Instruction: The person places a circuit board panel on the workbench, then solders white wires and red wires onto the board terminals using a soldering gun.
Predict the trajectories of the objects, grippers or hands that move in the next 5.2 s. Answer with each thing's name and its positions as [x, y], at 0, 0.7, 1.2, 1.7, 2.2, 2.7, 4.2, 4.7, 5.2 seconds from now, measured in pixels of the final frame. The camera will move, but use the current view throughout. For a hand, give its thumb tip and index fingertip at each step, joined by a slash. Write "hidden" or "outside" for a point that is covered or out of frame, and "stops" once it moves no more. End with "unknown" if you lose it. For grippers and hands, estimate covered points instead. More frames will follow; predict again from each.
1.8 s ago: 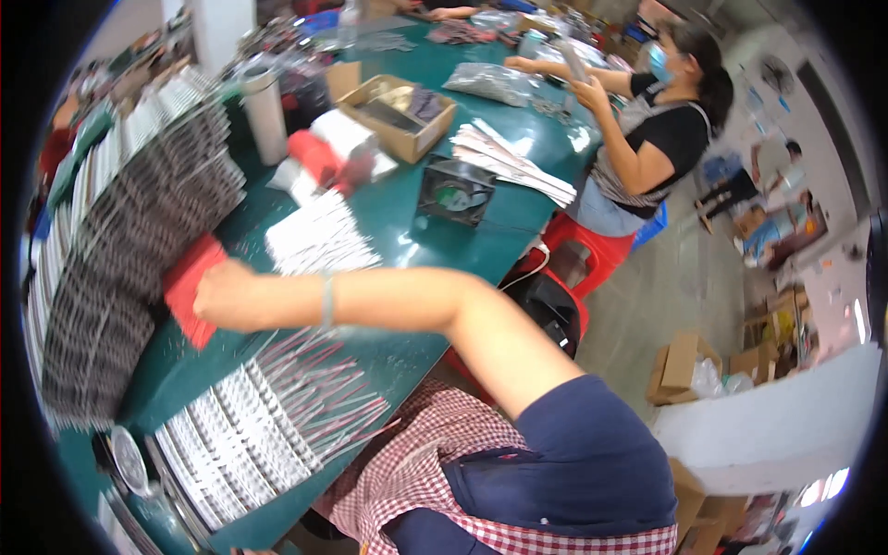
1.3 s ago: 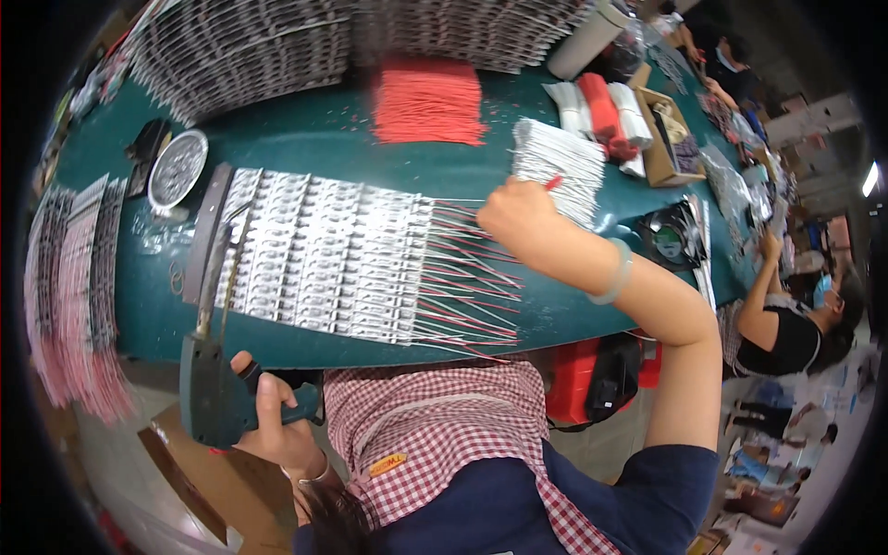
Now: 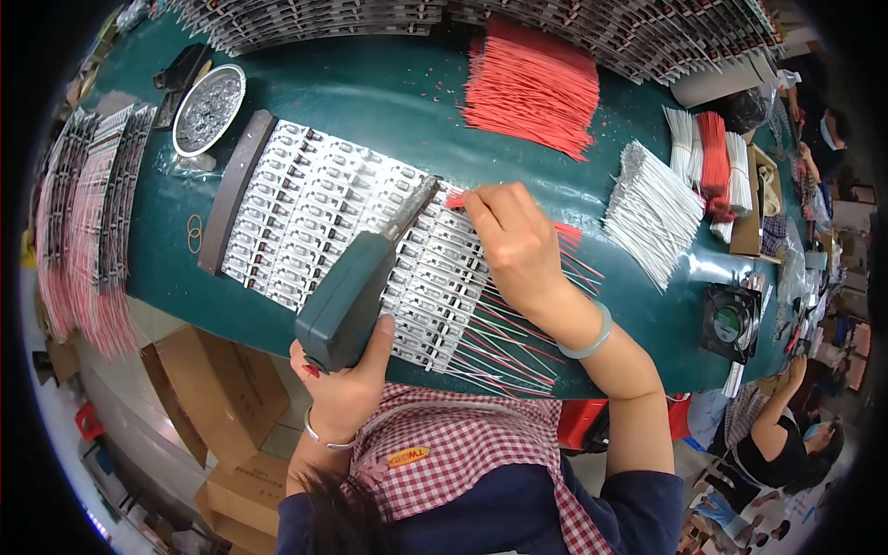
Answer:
dark green soldering gun: [352, 289] [377, 283] [361, 291] [352, 306] [373, 303] [378, 302] [361, 317] [353, 322] [342, 327]
small bunch of red wires: [516, 218] [515, 218] [516, 218] [513, 228] [510, 228] [510, 227] [507, 237] stops
left hand: [384, 322]/[362, 291] [398, 311]/[385, 297] [393, 322]/[377, 308] [384, 332]/[367, 319] [394, 332]/[380, 315] [395, 329]/[382, 318] [385, 343]/[368, 323] [380, 347]/[367, 333] [371, 350]/[355, 332]
right hand: [481, 226]/[473, 195] [477, 228]/[473, 197] [478, 229]/[474, 198] [478, 242]/[470, 206] [478, 241]/[466, 204] [467, 237]/[466, 209] [468, 245]/[464, 216] [468, 245]/[463, 216] [472, 251]/[466, 224]

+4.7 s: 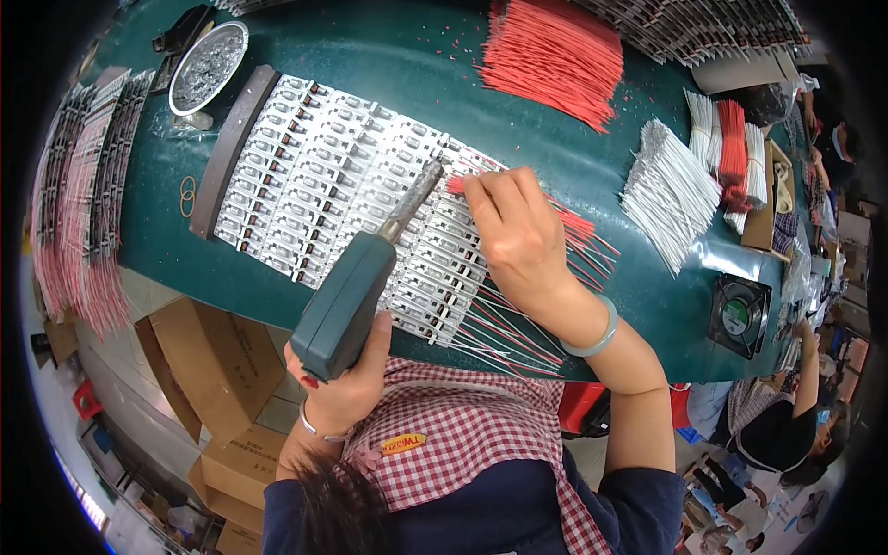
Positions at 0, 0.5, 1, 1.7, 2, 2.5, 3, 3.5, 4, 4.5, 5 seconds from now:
dark green soldering gun: [351, 290] [339, 295] [344, 297] [361, 296] [345, 302] [346, 307] [355, 309] [337, 316] [338, 321] [352, 320] [329, 334]
small bunch of red wires: [520, 207] [519, 209] [525, 213] [513, 217] [512, 217] [505, 231] [506, 230] [508, 230] [502, 240] stops
left hand: [380, 318]/[366, 302] [370, 321]/[353, 300] [371, 324]/[356, 311] [379, 323]/[366, 307] [374, 329]/[358, 313] [373, 335]/[354, 316] [376, 335]/[361, 324] [364, 339]/[349, 322] [366, 346]/[347, 327] [372, 347]/[356, 334] [358, 353]/[342, 333]
right hand: [478, 211]/[475, 180] [482, 218]/[478, 188] [487, 223]/[481, 189] [473, 228]/[468, 195] [474, 227]/[469, 196] [475, 242]/[459, 211] [473, 243]/[458, 207] [468, 239]/[464, 208] [470, 251]/[455, 220] [467, 251]/[452, 218] [465, 252]/[459, 222]

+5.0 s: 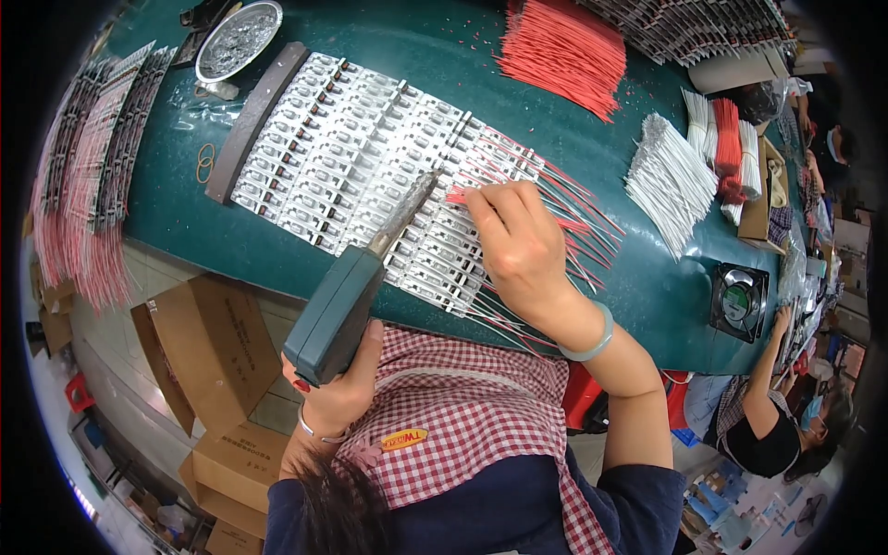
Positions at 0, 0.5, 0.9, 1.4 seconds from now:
dark green soldering gun: [343, 301] [359, 303] stops
left hand: [371, 323]/[356, 301] [377, 330]/[365, 314] stops

